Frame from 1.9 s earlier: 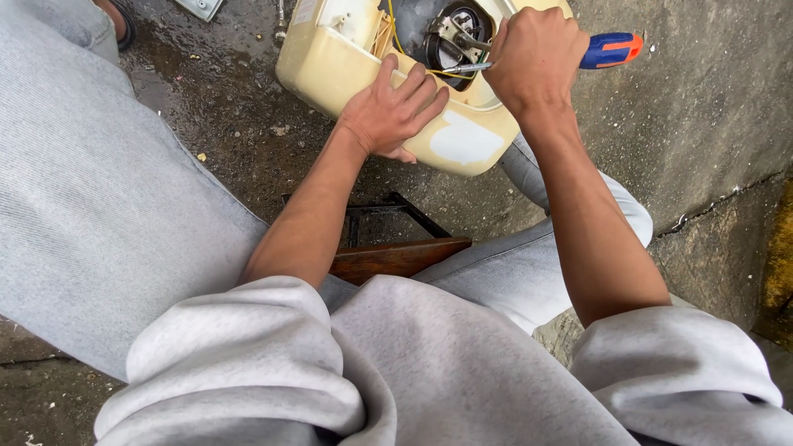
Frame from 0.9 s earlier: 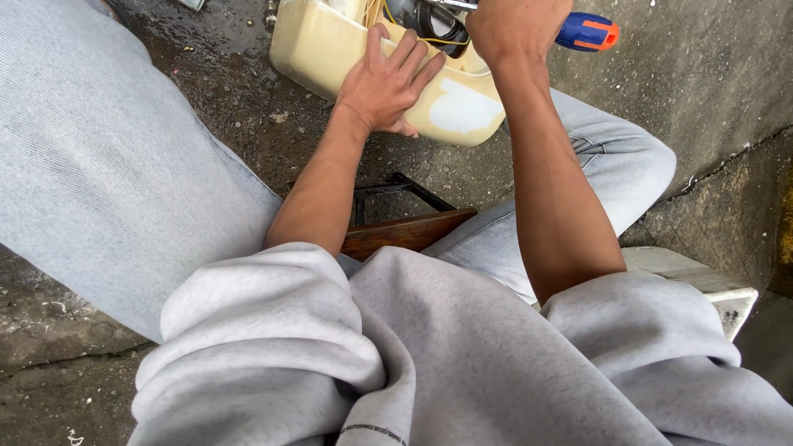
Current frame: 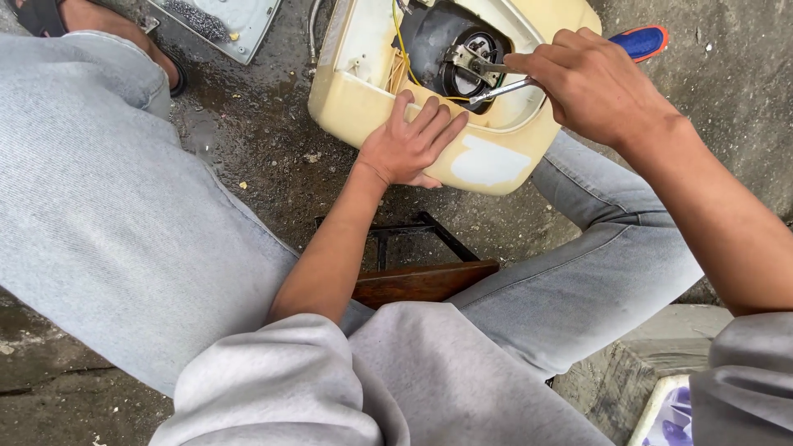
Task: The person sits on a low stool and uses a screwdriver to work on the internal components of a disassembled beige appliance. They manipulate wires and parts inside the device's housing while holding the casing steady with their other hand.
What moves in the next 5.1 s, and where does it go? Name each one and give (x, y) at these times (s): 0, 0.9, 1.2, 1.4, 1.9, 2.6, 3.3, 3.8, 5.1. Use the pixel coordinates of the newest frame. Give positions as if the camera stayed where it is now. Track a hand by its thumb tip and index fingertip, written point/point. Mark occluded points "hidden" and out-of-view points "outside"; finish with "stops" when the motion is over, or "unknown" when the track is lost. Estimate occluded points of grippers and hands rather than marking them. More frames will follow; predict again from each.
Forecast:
blue and orange screwdriver: (622, 48) (573, 37) (551, 34) outside outside (560, 26) outside outside outside
metal socket wrench: (493, 67) (494, 64) (491, 65) (489, 64) (483, 61) (495, 60) (489, 54) stops
right hand: (544, 86)/(509, 64) (545, 64)/(525, 65) (528, 59)/(513, 64) (527, 63)/(516, 66) (517, 65)/(522, 69) (541, 50)/(513, 60) (488, 89)/(528, 46) (507, 20)/(538, 44) (520, 8)/(536, 48)

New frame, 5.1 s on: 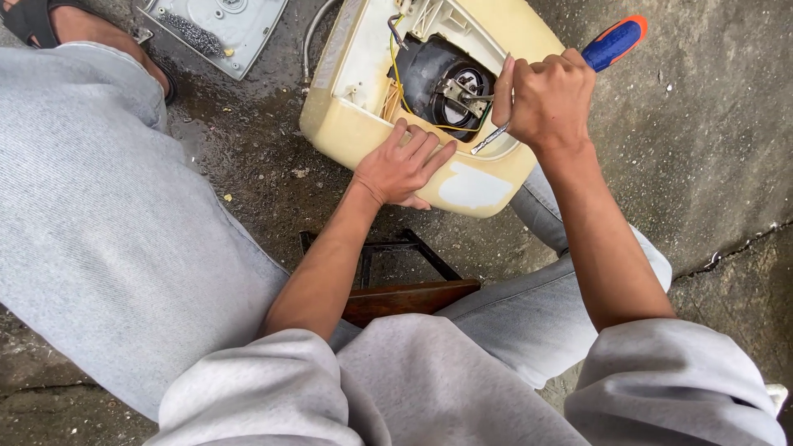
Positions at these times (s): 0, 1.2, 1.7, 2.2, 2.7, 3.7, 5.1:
blue and orange screwdriver: (596, 57) (592, 121) (603, 55) (573, 40) (563, 41) (567, 50) (581, 37)
metal socket wrench: (482, 98) (472, 113) (496, 103) (486, 106) (480, 103) stops
right hand: (513, 65)/(526, 100) (494, 111)/(514, 117) (535, 105)/(538, 117) (523, 101)/(524, 111) (509, 107)/(511, 102) (520, 108)/(517, 110) (513, 63)/(524, 90)

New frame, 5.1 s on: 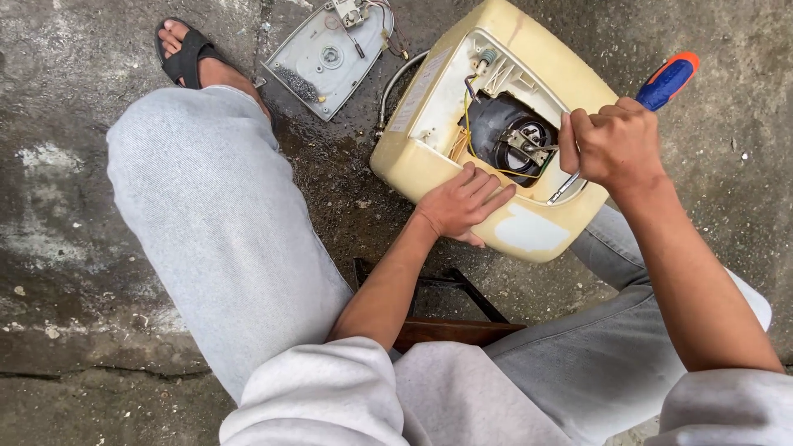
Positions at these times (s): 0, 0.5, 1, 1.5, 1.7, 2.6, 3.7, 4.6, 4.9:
blue and orange screwdriver: (652, 97) (660, 116) (667, 130) (679, 151) (677, 140) (647, 102) (632, 101) (657, 98) (662, 104)
metal socket wrench: (546, 149) (549, 152) (548, 147) (561, 155) (562, 156) (555, 150) (545, 148) stops
right hand: (584, 116)/(592, 140) (585, 129)/(589, 141) (585, 119)/(589, 143) (581, 163)/(593, 167) (592, 160)/(598, 171) (590, 153)/(593, 157) (567, 141)/(589, 159) (571, 107)/(592, 136) (574, 110)/(592, 137)

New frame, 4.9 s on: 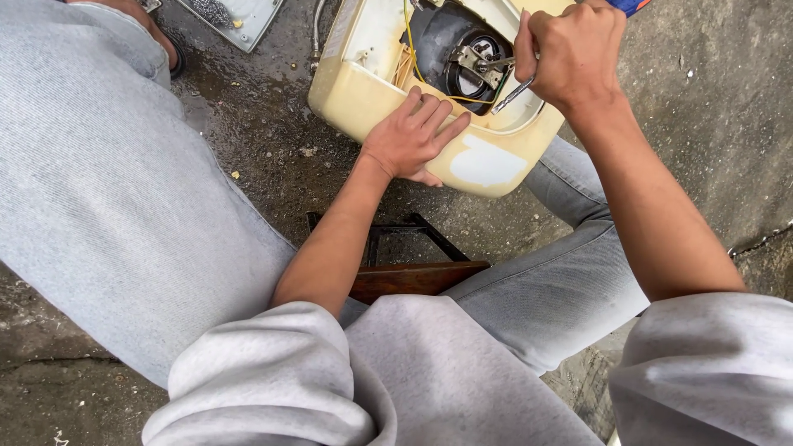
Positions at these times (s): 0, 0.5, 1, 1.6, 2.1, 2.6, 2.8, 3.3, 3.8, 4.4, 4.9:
blue and orange screwdriver: (622, 5) (624, 45) (601, 4) (543, 112) (597, 10) (597, 13) (600, 14) (619, 18) (621, 26) (623, 34) (598, 9)
right hand: (528, 19)/(548, 51) (512, 61)/(548, 73) (538, 62)/(552, 69) (543, 63)/(544, 71) (521, 75)/(540, 68) (520, 72)/(537, 67) (519, 76)/(542, 66) (518, 27)/(548, 62) (523, 29)/(544, 63) (527, 30)/(545, 65) (512, 78)/(541, 72)

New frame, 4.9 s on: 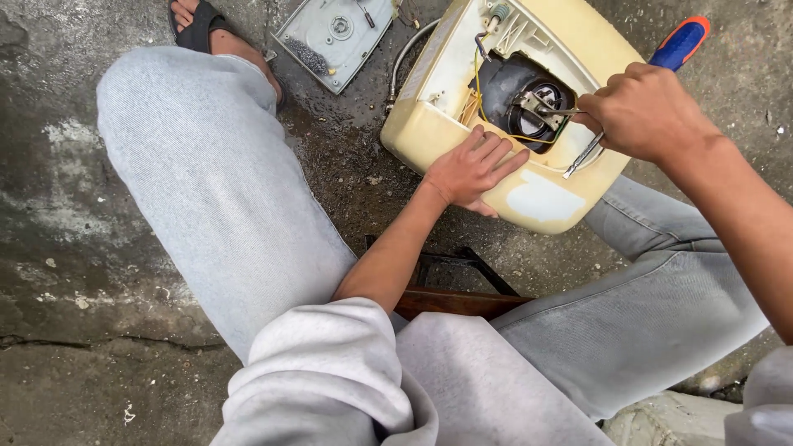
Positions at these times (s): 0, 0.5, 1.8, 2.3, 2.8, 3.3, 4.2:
blue and orange screwdriver: (667, 58) (590, 129) (649, 54) (591, 69) (626, 69) (612, 81) (644, 108)
metal socket wrench: (561, 113) (566, 105) (576, 112) (576, 122) (582, 117) (587, 121) (605, 132)
left hand: (496, 218)/(527, 149) (509, 219)/(526, 150) (602, 123)/(581, 145) (574, 122)/(571, 138) (581, 122)/(574, 136) (587, 130)/(573, 151) (625, 131)/(599, 157)
right hand: (577, 119)/(606, 114) (586, 105)/(605, 102) (578, 106)/(587, 103) (624, 79)/(612, 75) (649, 82)/(644, 59) (646, 37)/(679, 59) (695, 46)/(667, 70)

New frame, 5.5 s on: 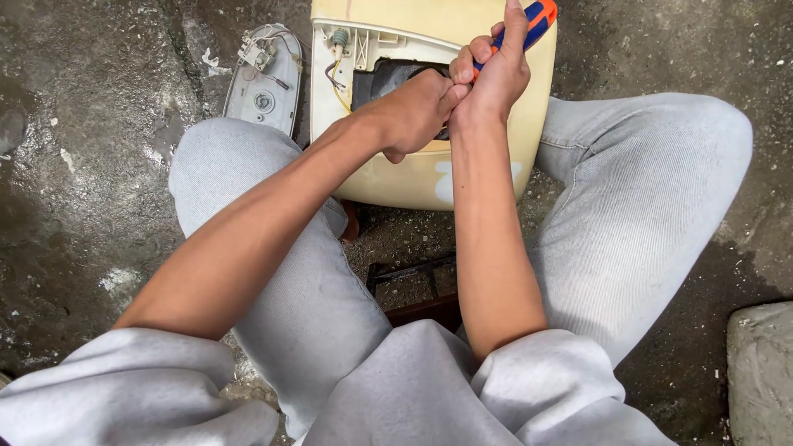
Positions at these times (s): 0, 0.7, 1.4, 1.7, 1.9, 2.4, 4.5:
blue and orange screwdriver: (498, 45) (496, 74) outside (436, 9) (452, 11) (489, 22) hidden
left hand: (467, 87)/(436, 115) (453, 94)/(410, 101) (463, 55)/(473, 76) (455, 67)/(476, 62) (453, 67)/(477, 62) (450, 73)/(474, 73) (448, 72)/(453, 113)
right hand: (516, 3)/(496, 38) (526, 30)/(496, 70) outside outside outside/(436, 1) outside/(489, 6) unknown

